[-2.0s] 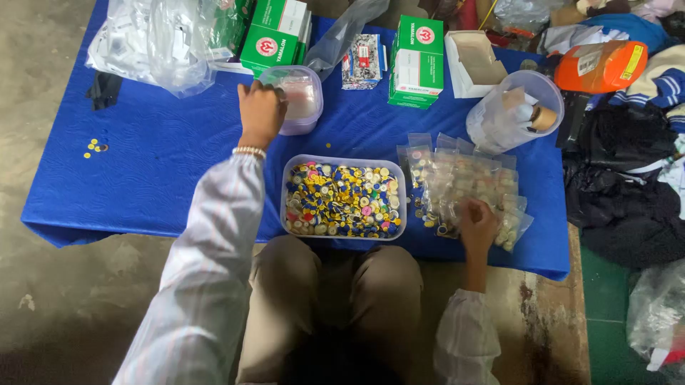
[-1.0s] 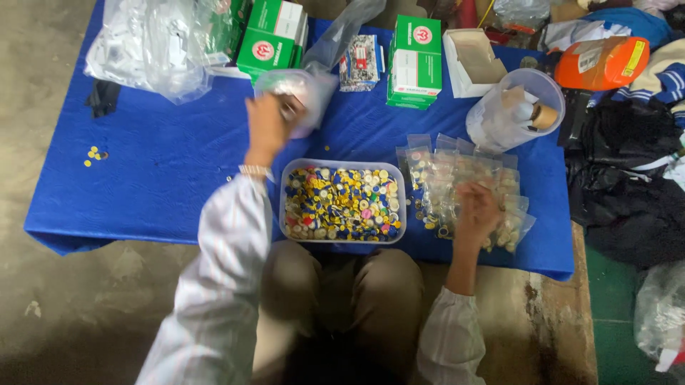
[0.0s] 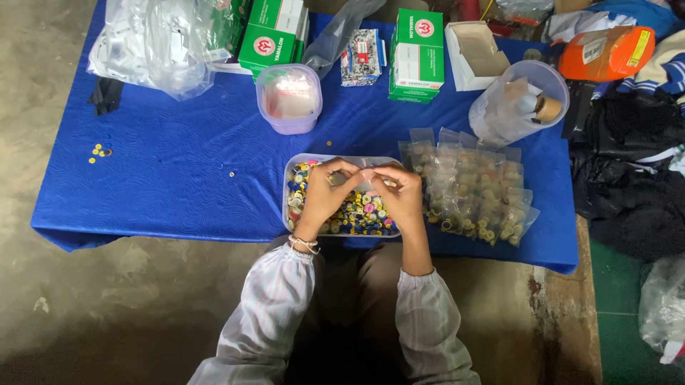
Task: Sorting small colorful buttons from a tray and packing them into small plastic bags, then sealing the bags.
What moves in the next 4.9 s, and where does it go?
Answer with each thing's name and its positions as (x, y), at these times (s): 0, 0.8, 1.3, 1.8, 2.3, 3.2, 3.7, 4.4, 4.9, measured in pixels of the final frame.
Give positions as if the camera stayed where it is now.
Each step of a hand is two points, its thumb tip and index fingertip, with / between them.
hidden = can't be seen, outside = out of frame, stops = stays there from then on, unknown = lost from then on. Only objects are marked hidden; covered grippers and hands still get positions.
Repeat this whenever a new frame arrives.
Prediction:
small clear zip bag: (355, 175) (355, 176) (352, 172) (327, 166) (336, 177) (323, 158) (319, 159) (336, 178) (335, 182)
left hand: (367, 172)/(365, 173) (359, 192)/(361, 158) (346, 178)/(346, 165) (334, 174)/(328, 153) (340, 190)/(340, 171) (332, 159)/(328, 150) (323, 156)/(311, 136) (330, 187)/(337, 166) (338, 193)/(342, 175)
right hand: (367, 179)/(364, 171) (370, 179)/(361, 171) (373, 175)/(374, 168) (358, 207)/(355, 201) (357, 171)/(355, 161) (356, 172)/(349, 168) (337, 212)/(340, 202) (351, 176)/(351, 167) (345, 185)/(343, 175)

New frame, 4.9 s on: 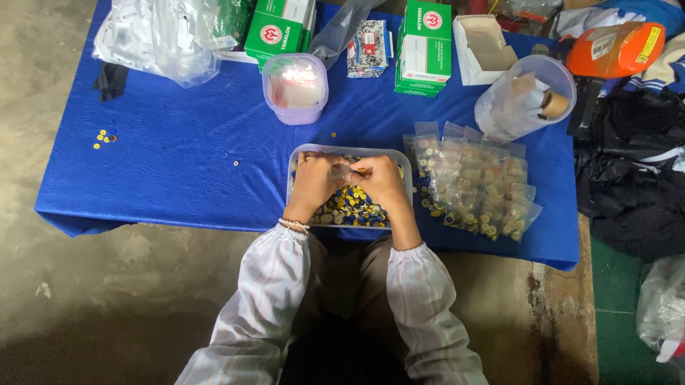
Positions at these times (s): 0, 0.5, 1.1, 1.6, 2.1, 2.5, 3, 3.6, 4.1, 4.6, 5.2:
small clear zip bag: (339, 172) (338, 169) (336, 154) (336, 160) (341, 158) (327, 152) (339, 166) (341, 174) (328, 148) (328, 150) (334, 162)
left hand: (342, 183)/(347, 165) (341, 179)/(345, 162) (337, 155)/(328, 127) (334, 164)/(327, 138) (353, 169)/(339, 135) (347, 163)/(328, 131) (347, 177)/(346, 145) (350, 186)/(349, 163) (341, 163)/(330, 134) (345, 163)/(329, 134) (347, 172)/(339, 141)
right hand: (349, 175)/(348, 166) (357, 168)/(345, 158) (337, 191)/(343, 186) (350, 183)/(346, 178) (346, 169)/(346, 174) (347, 196)/(349, 188) (343, 198)/(344, 197) (358, 168)/(354, 160) (384, 176)/(381, 174) (364, 196)/(364, 190) (360, 191)/(363, 183)

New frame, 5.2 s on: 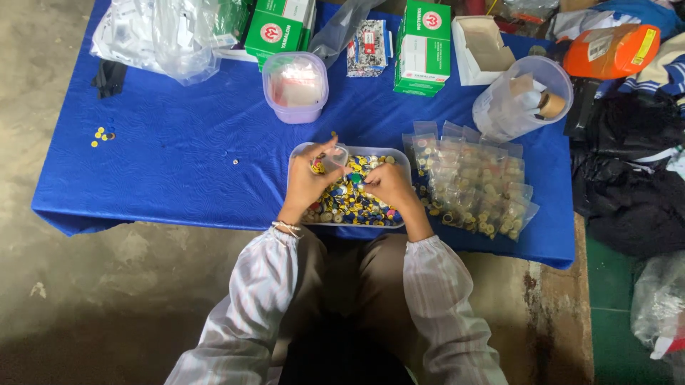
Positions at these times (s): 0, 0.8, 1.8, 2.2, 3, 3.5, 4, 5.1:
small clear zip bag: (335, 159) (347, 167) (357, 152) (354, 157) (363, 164) (358, 173) (358, 174) (426, 159)
left hand: (348, 169)/(340, 138) (354, 181)/(351, 158) (349, 163)/(350, 147) (340, 156)/(346, 152) (361, 171)/(361, 155) (357, 171)/(357, 165) (347, 166)/(353, 162) (312, 142)/(315, 130)
right hand: (359, 189)/(363, 181) (360, 154)/(358, 149) (356, 177)/(351, 169) (365, 165)/(361, 162) (370, 157)/(368, 155) (359, 169)/(359, 167) (367, 169)/(364, 165) (430, 173)/(433, 164)

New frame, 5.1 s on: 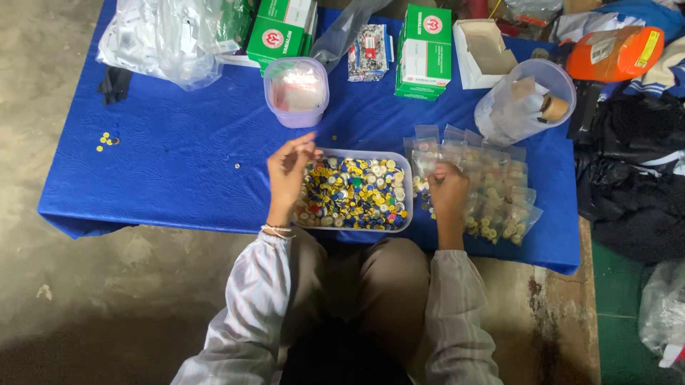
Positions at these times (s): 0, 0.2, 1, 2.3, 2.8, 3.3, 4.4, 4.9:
small clear zip bag: hidden hidden hidden (357, 154) (361, 157) (342, 155) (325, 151) (303, 144)
small clear zip bag: hidden hidden hidden (329, 153) (274, 175) (269, 179) stops
left hand: (311, 146)/(314, 134) (272, 130)/(278, 123) (292, 94)/(286, 88) (318, 135)/(324, 143) (272, 155)/(250, 150) (346, 156)/(343, 158) (330, 151)/(320, 155) (314, 151)/(300, 136)
right hand: (430, 176)/(434, 168) (435, 175)/(441, 168) (429, 178)/(433, 173) (375, 148)/(375, 139) (377, 150)/(378, 142) (350, 163)/(350, 155) (362, 129)/(358, 131) (332, 135)/(331, 129)

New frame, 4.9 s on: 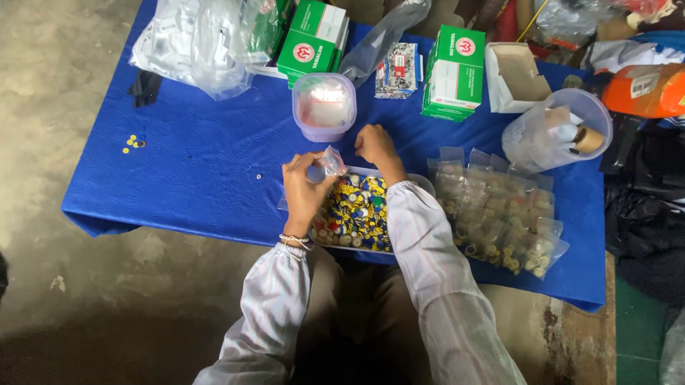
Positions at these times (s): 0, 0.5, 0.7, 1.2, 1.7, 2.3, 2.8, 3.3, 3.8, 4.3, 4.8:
small clear zip bag: (331, 164) (336, 166) (353, 172) (375, 176) (354, 175) (362, 189) (360, 188) (359, 186) (358, 185) (360, 190) (364, 191)
small yellow button: hidden (364, 149) (366, 167) hidden hidden hidden hidden hidden hidden hidden hidden
left hand: (341, 171)/(328, 155) (345, 178)/(333, 161) (366, 176)/(355, 164) (380, 188)/(382, 164) (364, 186)/(359, 157) (367, 204)/(368, 178) (372, 200)/(368, 176) (372, 201)/(365, 180) (369, 200)/(363, 176) (364, 207)/(361, 184) (368, 208)/(367, 182)
right hand: (355, 150)/(354, 144) (364, 150)/(370, 141) (365, 169)/(371, 160) (395, 161)/(400, 158) (366, 232)/(371, 229) (384, 191)/(384, 181) (405, 200)/(399, 195) (380, 220)/(375, 213) (375, 220)/(370, 213) (390, 192)/(384, 182) (374, 186)/(372, 180)

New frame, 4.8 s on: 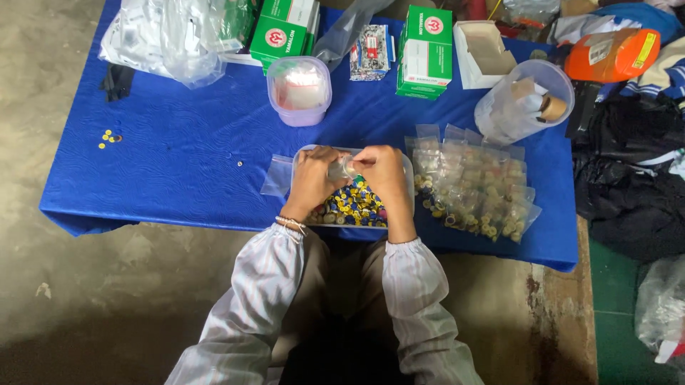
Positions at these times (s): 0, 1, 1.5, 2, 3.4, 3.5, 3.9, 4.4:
small clear zip bag: (342, 168) (326, 150) (325, 151) (325, 149) (336, 167) (338, 167) (338, 167) (317, 142)
small blue button: hidden hidden hidden hidden (366, 169) (364, 158) (351, 161) hidden
left hand: (347, 184)/(344, 159) (342, 156)/(324, 131) (341, 156)/(323, 132) (340, 156)/(324, 132) (339, 178)/(340, 156) (339, 182)/(343, 155) (345, 180)/(344, 153) (335, 151)/(315, 130)
right hand: (352, 163)/(349, 157) (382, 168)/(377, 165) (341, 184)/(346, 169) (339, 210)/(335, 210) (363, 171)/(361, 161) (363, 161)/(365, 150) (350, 166)/(351, 153) (364, 156)/(359, 148)

